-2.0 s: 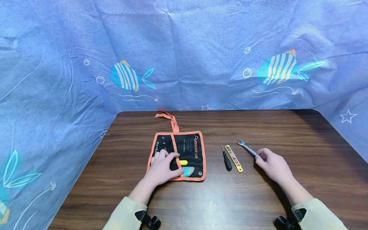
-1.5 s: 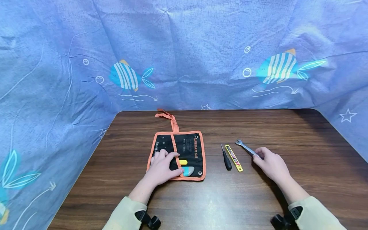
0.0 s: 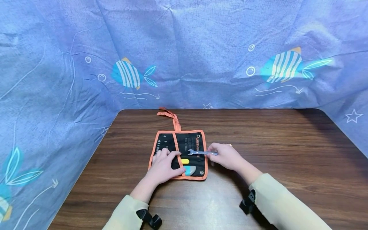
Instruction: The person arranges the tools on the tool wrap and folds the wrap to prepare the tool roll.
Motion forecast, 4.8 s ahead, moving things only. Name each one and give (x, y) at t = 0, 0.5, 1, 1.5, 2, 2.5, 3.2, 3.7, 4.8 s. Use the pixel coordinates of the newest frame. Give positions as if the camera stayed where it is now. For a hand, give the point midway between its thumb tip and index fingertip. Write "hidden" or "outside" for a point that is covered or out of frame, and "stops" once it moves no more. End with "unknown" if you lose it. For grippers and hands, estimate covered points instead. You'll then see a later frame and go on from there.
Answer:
silver open-end wrench: (202, 153) (193, 154) (189, 154) (185, 155) (191, 155) (191, 155) (188, 154) (185, 154) (183, 154)
right hand: (209, 156) (201, 157) (195, 155) (189, 157) (204, 158) (203, 157) (196, 156) (190, 156) (187, 155)

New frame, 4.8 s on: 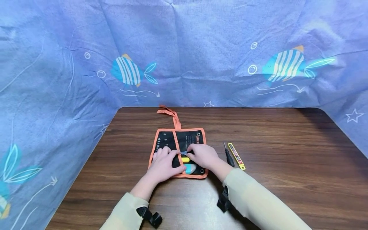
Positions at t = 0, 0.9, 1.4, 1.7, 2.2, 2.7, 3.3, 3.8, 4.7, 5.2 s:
right hand: (187, 154) (212, 152) (218, 153) (222, 154) (223, 156) (224, 156) (225, 157) (225, 157) (225, 157) (232, 156)

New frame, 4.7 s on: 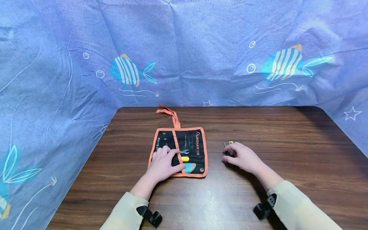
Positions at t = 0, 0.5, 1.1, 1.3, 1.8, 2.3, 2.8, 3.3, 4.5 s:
small yellow spirit level: (231, 143) (231, 143) (237, 154) (238, 154) (238, 153) (240, 151) (238, 149) (240, 145) (209, 145)
right hand: (224, 156) (232, 155) (239, 160) (240, 161) (242, 160) (244, 159) (245, 156) (247, 152) (214, 150)

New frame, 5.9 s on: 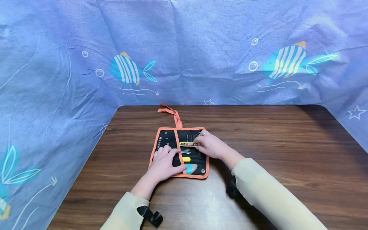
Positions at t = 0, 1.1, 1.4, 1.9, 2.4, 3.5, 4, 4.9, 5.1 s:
right hand: (195, 147) (193, 147) (189, 149) (195, 149) (195, 148) (189, 146) stops

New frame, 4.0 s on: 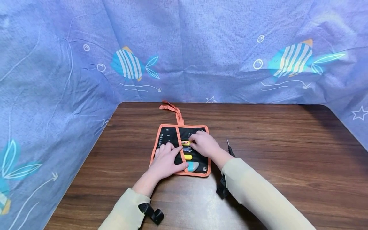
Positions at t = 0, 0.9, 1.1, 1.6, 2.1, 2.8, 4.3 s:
right hand: (189, 144) (187, 144) (188, 144) (186, 144) (184, 144) (193, 145) (220, 144)

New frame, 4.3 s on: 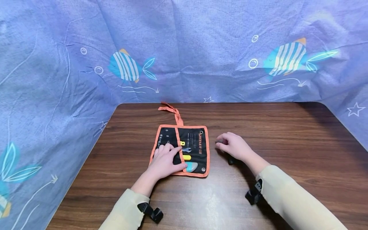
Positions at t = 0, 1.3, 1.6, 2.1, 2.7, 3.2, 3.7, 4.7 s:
black-handled screwdriver: (231, 160) (230, 153) (231, 154) (231, 155) (235, 153) (227, 153) (234, 146) (230, 144)
right hand: (217, 143) (231, 152) (231, 153) (232, 152) (239, 153) (228, 155) (232, 153) (234, 148)

